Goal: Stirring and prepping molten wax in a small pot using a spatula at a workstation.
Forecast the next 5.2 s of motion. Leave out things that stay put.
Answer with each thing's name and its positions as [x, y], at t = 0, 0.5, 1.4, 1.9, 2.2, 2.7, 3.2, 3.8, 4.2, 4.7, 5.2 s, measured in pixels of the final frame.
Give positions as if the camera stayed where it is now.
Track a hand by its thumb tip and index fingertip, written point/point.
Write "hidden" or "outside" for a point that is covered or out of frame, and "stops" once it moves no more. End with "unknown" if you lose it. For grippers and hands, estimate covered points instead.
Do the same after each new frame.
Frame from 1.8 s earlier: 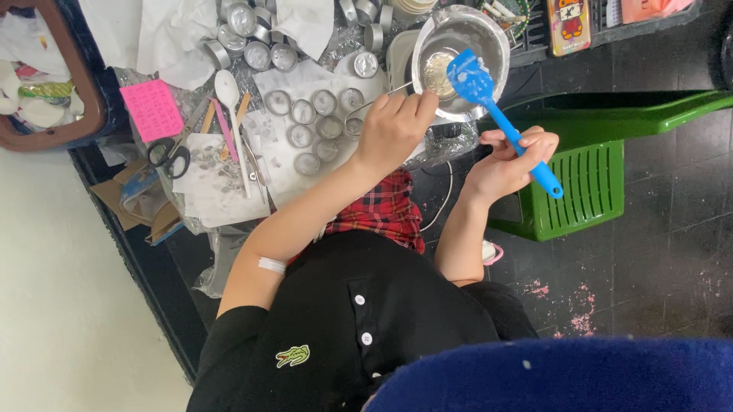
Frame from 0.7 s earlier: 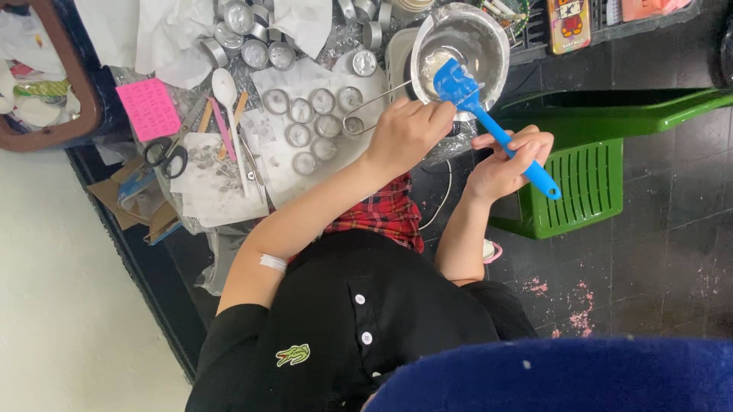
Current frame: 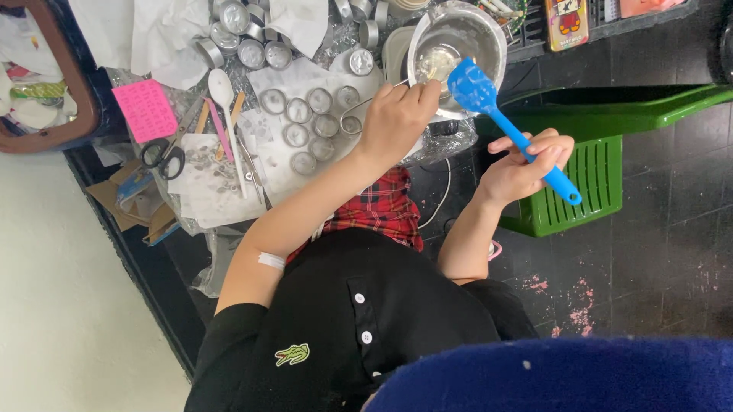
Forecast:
blue silicone spatula: [508, 128] [508, 124] [516, 119] [510, 95] [507, 100] [507, 116] [510, 114] [516, 115] [505, 123] [510, 114] [523, 115]
thin metal scraping stick: [451, 76] [462, 87] [441, 88] [461, 89] [464, 89] [460, 76] [462, 90] [442, 80] [456, 82] [465, 99] [450, 85]
left hand: [428, 95]/[427, 94] [447, 111]/[442, 105] [432, 99]/[421, 104] [445, 107]/[440, 104] [449, 108]/[442, 105] [437, 99]/[440, 90] [437, 108]/[436, 112] [422, 102]/[420, 105] [439, 104]/[433, 104] [443, 121]/[445, 109] [426, 97]/[425, 103]
right hand: [559, 144]/[535, 148] [563, 147]/[534, 149] [591, 128]/[552, 136] [580, 115]/[545, 121] [571, 123]/[539, 124] [571, 136]/[539, 138] [573, 135]/[542, 137] [581, 132]/[551, 136] [568, 140]/[539, 142] [575, 133]/[546, 133] [585, 137]/[556, 139]

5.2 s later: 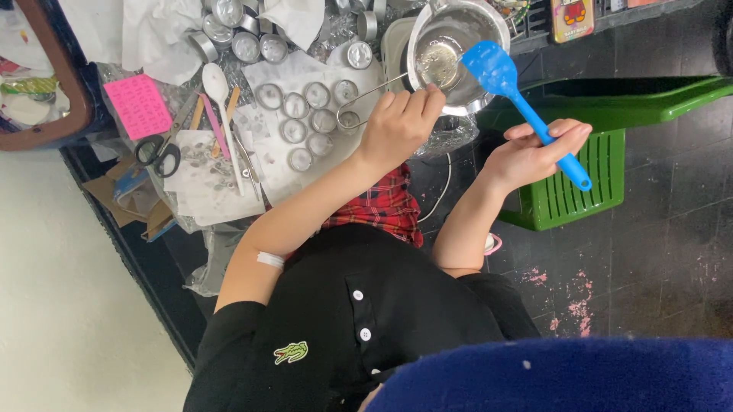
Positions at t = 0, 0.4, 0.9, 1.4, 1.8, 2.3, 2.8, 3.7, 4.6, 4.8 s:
blue silicone spatula: [525, 110] [534, 122] [491, 127] [524, 120] [482, 130] [472, 121] [519, 109] [499, 78] [501, 84] [508, 103]
thin metal scraping stick: [451, 79] [441, 74] [450, 88] [443, 73] [438, 66] [439, 71] [437, 62] hidden hidden hidden
left hand: [427, 91]/[425, 98] [425, 96]/[423, 90] [430, 93]/[421, 108] [428, 93]/[421, 93] [426, 76]/[413, 80] [427, 79]/[413, 86] [423, 85]/[418, 81] [234, 140]/[230, 137] [226, 143]/[221, 143] [226, 143]/[221, 143]
right hand: [589, 132]/[558, 134] [598, 154]/[567, 146] [518, 167]/[504, 159] [574, 161]/[550, 151] [489, 191]/[492, 166] [468, 166]/[469, 156] [564, 139]/[540, 134] [522, 76]/[516, 81] [524, 82]/[516, 90] [535, 94]/[523, 104]

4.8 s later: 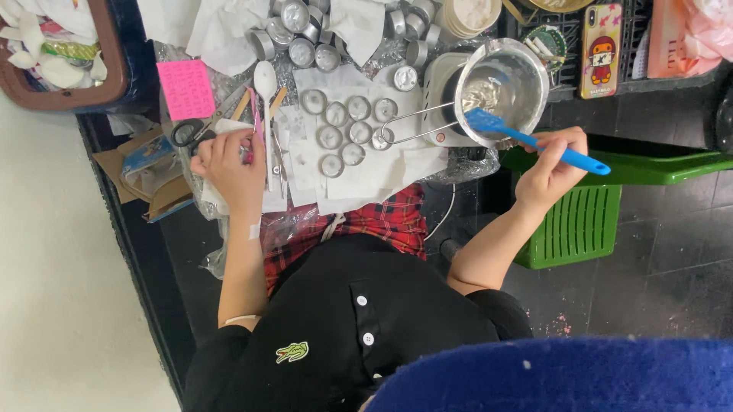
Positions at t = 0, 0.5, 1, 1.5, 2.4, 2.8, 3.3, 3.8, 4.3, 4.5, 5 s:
blue silicone spatula: [533, 141] [535, 135] [527, 130] [528, 141] [522, 133] [537, 130] [533, 124] [528, 127] [536, 140] [537, 144] [549, 129]
left hand: [258, 136]/[253, 135] [262, 133]/[251, 129] [422, 153]/[416, 104] [426, 159]/[427, 126] [426, 164]/[428, 129] [428, 167]/[428, 133] [428, 167]/[427, 134] [427, 167]/[427, 134] [427, 168]/[426, 134] [426, 168]/[427, 135] [431, 159]/[426, 120]
right hand: [560, 136]/[546, 144] [563, 134]/[550, 140] [550, 129]/[540, 137] [557, 135]/[541, 145] [549, 131]/[538, 138] [570, 128]/[551, 137] [564, 119]/[548, 129] [560, 118]/[543, 131] [573, 123]/[548, 140] [577, 130]/[549, 148] [575, 125]/[573, 123]

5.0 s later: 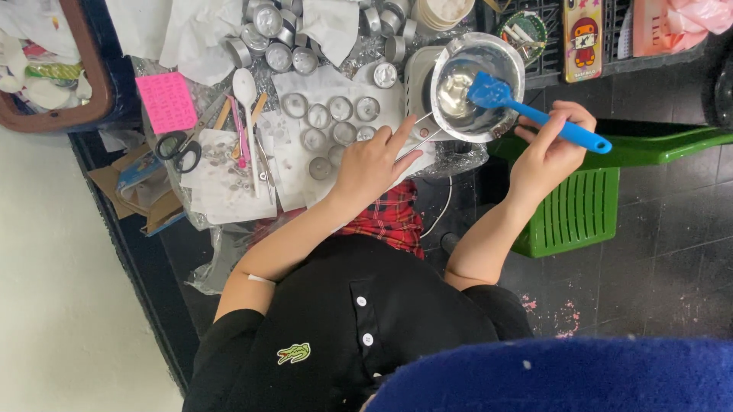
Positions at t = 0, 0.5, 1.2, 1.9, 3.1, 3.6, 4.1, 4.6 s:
blue silicone spatula: [536, 116] [522, 76] [534, 56] [496, 67] [533, 87] [507, 105] [529, 108] [494, 129]
small steel melting pot with wire handle: [478, 87] [478, 84] [477, 81] [473, 77] [473, 85] [469, 86] [467, 84] [443, 103]
left hand: [418, 154]/[411, 115] [412, 147]/[407, 112] [414, 131]/[402, 95] [411, 120]/[401, 88] [418, 142]/[392, 137] [419, 148]/[393, 144] [418, 147]/[396, 140] [400, 171]/[391, 166]
right hand: [561, 110]/[559, 109] [540, 69]/[538, 68] [546, 41]/[550, 42] [495, 65]/[497, 62] [545, 62]/[544, 63] [523, 82]/[512, 95] [558, 103]/[552, 100] [504, 124]/[514, 119]

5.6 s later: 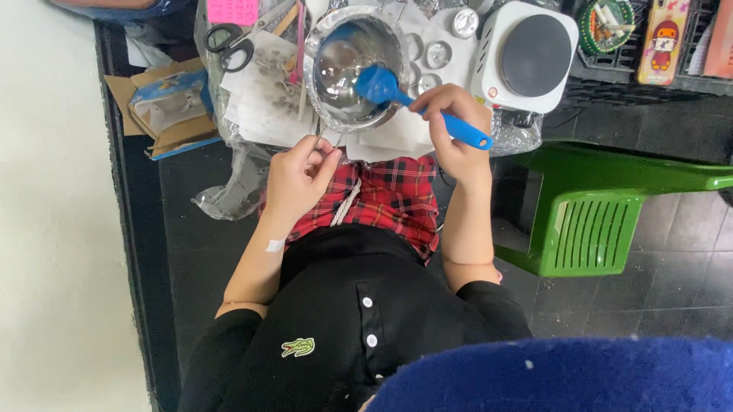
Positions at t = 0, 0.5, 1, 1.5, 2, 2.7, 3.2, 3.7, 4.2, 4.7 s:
blue silicone spatula: [420, 108] [413, 94] [431, 78] [437, 77] [462, 101] [436, 85] [434, 78] [457, 106] [453, 97] [406, 81]
small steel melting pot with wire handle: [356, 69] [353, 66] [355, 62] [350, 59] [348, 62] [349, 63] [343, 62] stops
left hand: [338, 153]/[328, 155] [337, 151]/[327, 154] [337, 148]/[327, 152] [336, 144]/[326, 145] [333, 145]/[324, 140] stops
right hand: [432, 110]/[428, 114] [427, 95]/[422, 97] [458, 69]/[447, 72] [485, 69]/[466, 74] [495, 100]/[486, 101] [464, 80]/[454, 78] [485, 74]/[465, 76] [492, 113]/[484, 107] [492, 100]/[481, 97] [451, 66]/[432, 70]

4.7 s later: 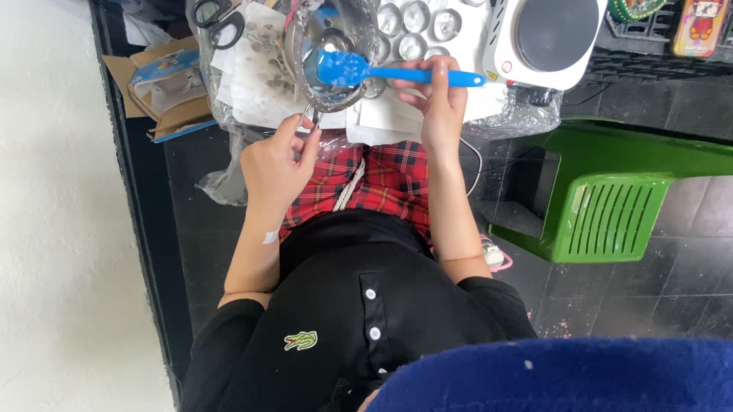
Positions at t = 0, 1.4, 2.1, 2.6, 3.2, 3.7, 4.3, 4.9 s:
blue silicone spatula: [397, 74] [442, 60] [416, 33] [454, 52] [449, 67] [416, 32] [453, 48] [451, 69]
small steel melting pot with wire handle: [332, 48] [317, 35] [337, 17] [330, 22] [331, 23] [339, 20] [331, 21] [332, 22]
left hand: [318, 132]/[309, 125] [312, 120]/[303, 113] [329, 99]/[319, 87] [322, 98]/[313, 87] stops
right hand: [444, 62]/[425, 66] [500, 67]/[477, 65] [466, 23]/[447, 26] [508, 61]/[489, 54] [489, 82]/[478, 73] [460, 22]/[446, 18] [506, 56]/[489, 50] [483, 86]/[480, 72]

